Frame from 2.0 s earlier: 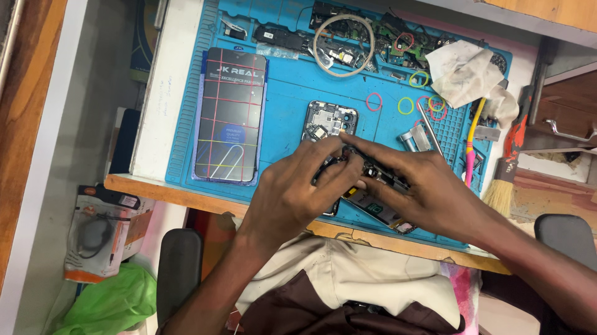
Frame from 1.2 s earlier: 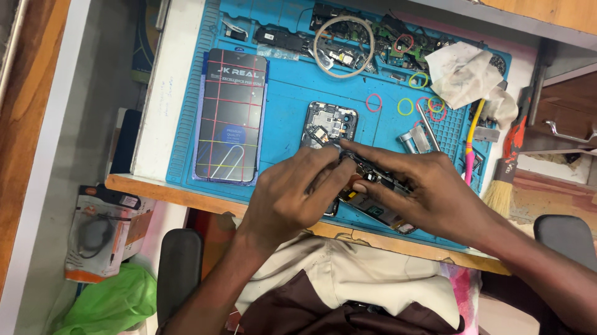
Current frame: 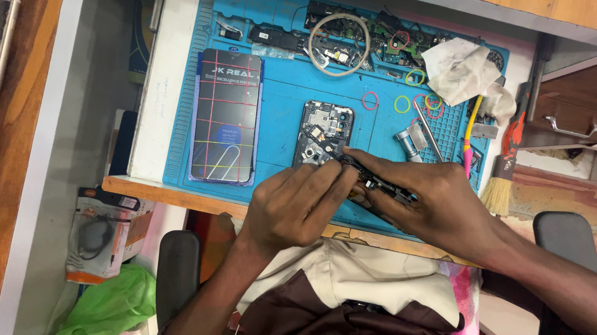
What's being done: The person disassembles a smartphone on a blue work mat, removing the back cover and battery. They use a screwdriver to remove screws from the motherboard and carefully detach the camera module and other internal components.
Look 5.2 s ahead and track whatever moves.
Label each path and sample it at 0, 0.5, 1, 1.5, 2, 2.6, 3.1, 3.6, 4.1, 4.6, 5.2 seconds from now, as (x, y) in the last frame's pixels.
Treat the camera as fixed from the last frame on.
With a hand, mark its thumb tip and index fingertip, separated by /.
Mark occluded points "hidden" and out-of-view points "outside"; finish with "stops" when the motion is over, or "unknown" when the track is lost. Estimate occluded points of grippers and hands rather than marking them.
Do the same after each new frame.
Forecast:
left hand: (345, 180)/(350, 164) (347, 182)/(355, 160) (345, 173)/(348, 156) (359, 168)/(359, 151) (369, 175)/(365, 157) (372, 181)/(366, 165) (372, 183)/(369, 166) (366, 175)/(362, 158) (370, 173)/(361, 153) (374, 178)/(372, 153) (370, 170)/(368, 156)
right hand: (370, 202)/(351, 146) (369, 201)/(355, 159) (365, 184)/(362, 136) (368, 173)/(379, 137) (372, 180)/(393, 153) (369, 187)/(400, 169) (368, 189)/(401, 168) (368, 188)/(401, 172) (366, 187)/(400, 173) (370, 186)/(397, 163) (371, 180)/(395, 157)

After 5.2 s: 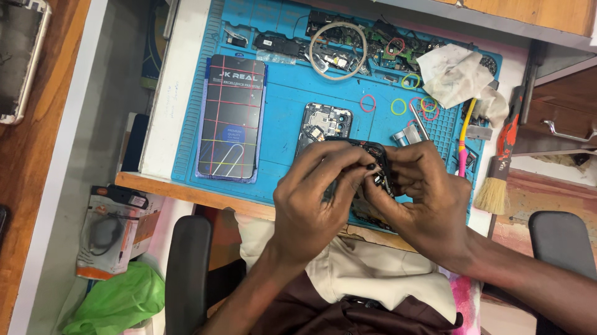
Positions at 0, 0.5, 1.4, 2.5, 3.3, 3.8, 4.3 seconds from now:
opened smartphone with exposed battery and motherboard: (367, 186) (367, 186) (370, 186) (374, 169) (379, 162) (377, 162) (385, 156)
tiny black camera module: (370, 167) (366, 162) (362, 176) (309, 144) (321, 159) hidden hidden
left hand: (367, 166)/(365, 153) (363, 156)/(362, 146) (372, 181)/(358, 158) (308, 147)/(302, 141) (321, 166)/(315, 152) (324, 114)/(332, 104) (370, 158)/(353, 119)
right hand: (369, 179)/(392, 156) (370, 176)/(388, 153) (364, 191)/(387, 165) (379, 153)/(396, 124) (381, 144)/(390, 111) (379, 146)/(388, 111) (399, 139)/(407, 102)

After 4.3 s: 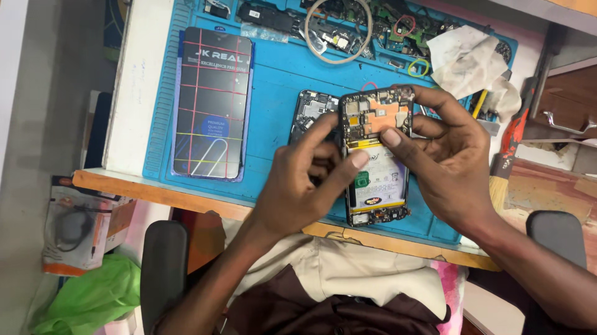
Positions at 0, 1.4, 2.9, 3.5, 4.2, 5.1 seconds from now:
opened smartphone with exposed battery and motherboard: (377, 156) (367, 179) (350, 171) (354, 167) (356, 179) (349, 176)
left hand: (362, 160)/(343, 115) (350, 175)/(332, 127) (333, 166)/(325, 121) (364, 210)/(366, 163) (372, 216)/(390, 174) (375, 202)/(389, 176)
right hand: (392, 137)/(401, 97) (403, 128)/(380, 113) (402, 147)/(379, 115) (415, 138)/(387, 116) (398, 152)/(383, 126) (389, 146)/(366, 131)

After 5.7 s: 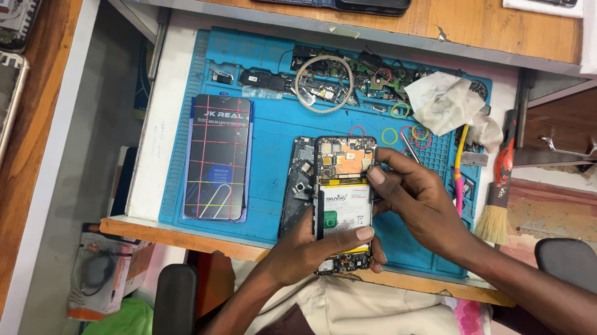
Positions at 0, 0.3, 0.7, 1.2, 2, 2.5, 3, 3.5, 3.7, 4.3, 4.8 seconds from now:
left hand: (366, 232)/(379, 205) (368, 234)/(377, 215) (368, 234)/(377, 213) (350, 221)/(375, 203) (333, 196)/(375, 210) (332, 194)/(377, 194) (331, 193)/(379, 198) (331, 192)/(377, 195) (323, 188)/(373, 190) (309, 184)/(370, 193) (302, 184)/(370, 192)
right hand: (378, 176)/(358, 162) (376, 181)/(360, 160) (374, 181)/(359, 162) (384, 174)/(362, 157) (372, 180)/(354, 169) (377, 170)/(354, 164) (377, 173)/(355, 167) (381, 172)/(357, 161) (379, 175)/(357, 164) (383, 174)/(364, 181) (377, 187)/(363, 177)

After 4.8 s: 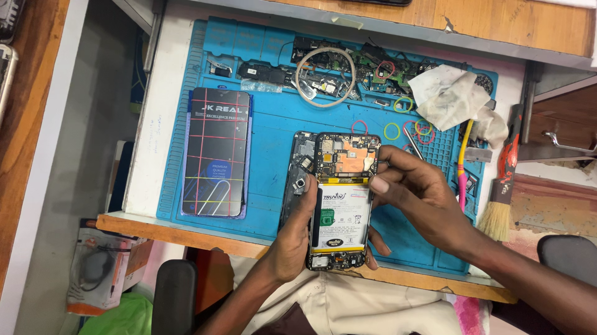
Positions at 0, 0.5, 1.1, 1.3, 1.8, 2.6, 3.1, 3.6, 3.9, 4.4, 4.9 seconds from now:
left hand: (302, 180)/(371, 188) (307, 178)/(372, 184) (306, 180)/(370, 183) (306, 176)/(372, 187) (307, 179)/(371, 186) (303, 176)/(373, 185) (314, 180)/(369, 186) (322, 185)/(372, 202) (323, 184)/(373, 198) (328, 188)/(371, 187) (327, 188)/(368, 188)
right hand: (379, 183)/(365, 172) (380, 172)/(362, 177) (381, 172)/(363, 175) (375, 181)/(364, 172) (379, 170)/(362, 178) (371, 177)/(360, 178) (371, 171)/(353, 177) (369, 173)/(349, 167) (367, 182)/(351, 163) (367, 180)/(353, 175) (371, 176)/(357, 176)

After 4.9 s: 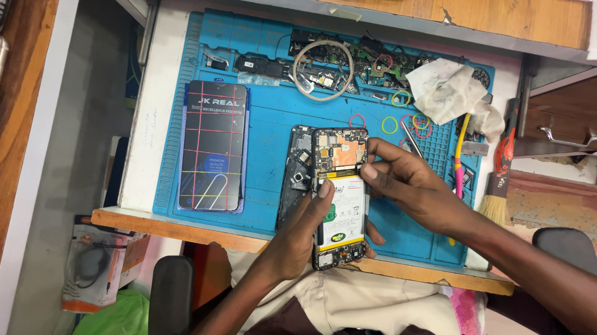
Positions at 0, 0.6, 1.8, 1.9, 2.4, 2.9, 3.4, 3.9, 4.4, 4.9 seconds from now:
opened smartphone with exposed battery and motherboard: (340, 198) (342, 200) (282, 171) (281, 171) (285, 171) (287, 172) (291, 173) (290, 173) (311, 185) (347, 205)
left hand: (324, 182)/(365, 183) (329, 186)/(370, 186) (272, 175)/(298, 142) (272, 173)/(294, 139) (279, 174)/(303, 141) (281, 173)/(305, 138) (288, 172)/(313, 142) (286, 171)/(311, 141) (312, 182)/(337, 163) (352, 205)/(365, 202)
right hand: (368, 171)/(354, 171) (368, 171)/(352, 170) (354, 207)/(333, 202) (351, 205)/(328, 199) (351, 207)/(332, 204) (354, 205)/(337, 206) (354, 204)/(336, 200) (355, 206)/(338, 209) (379, 177)/(361, 160) (374, 188)/(367, 180)

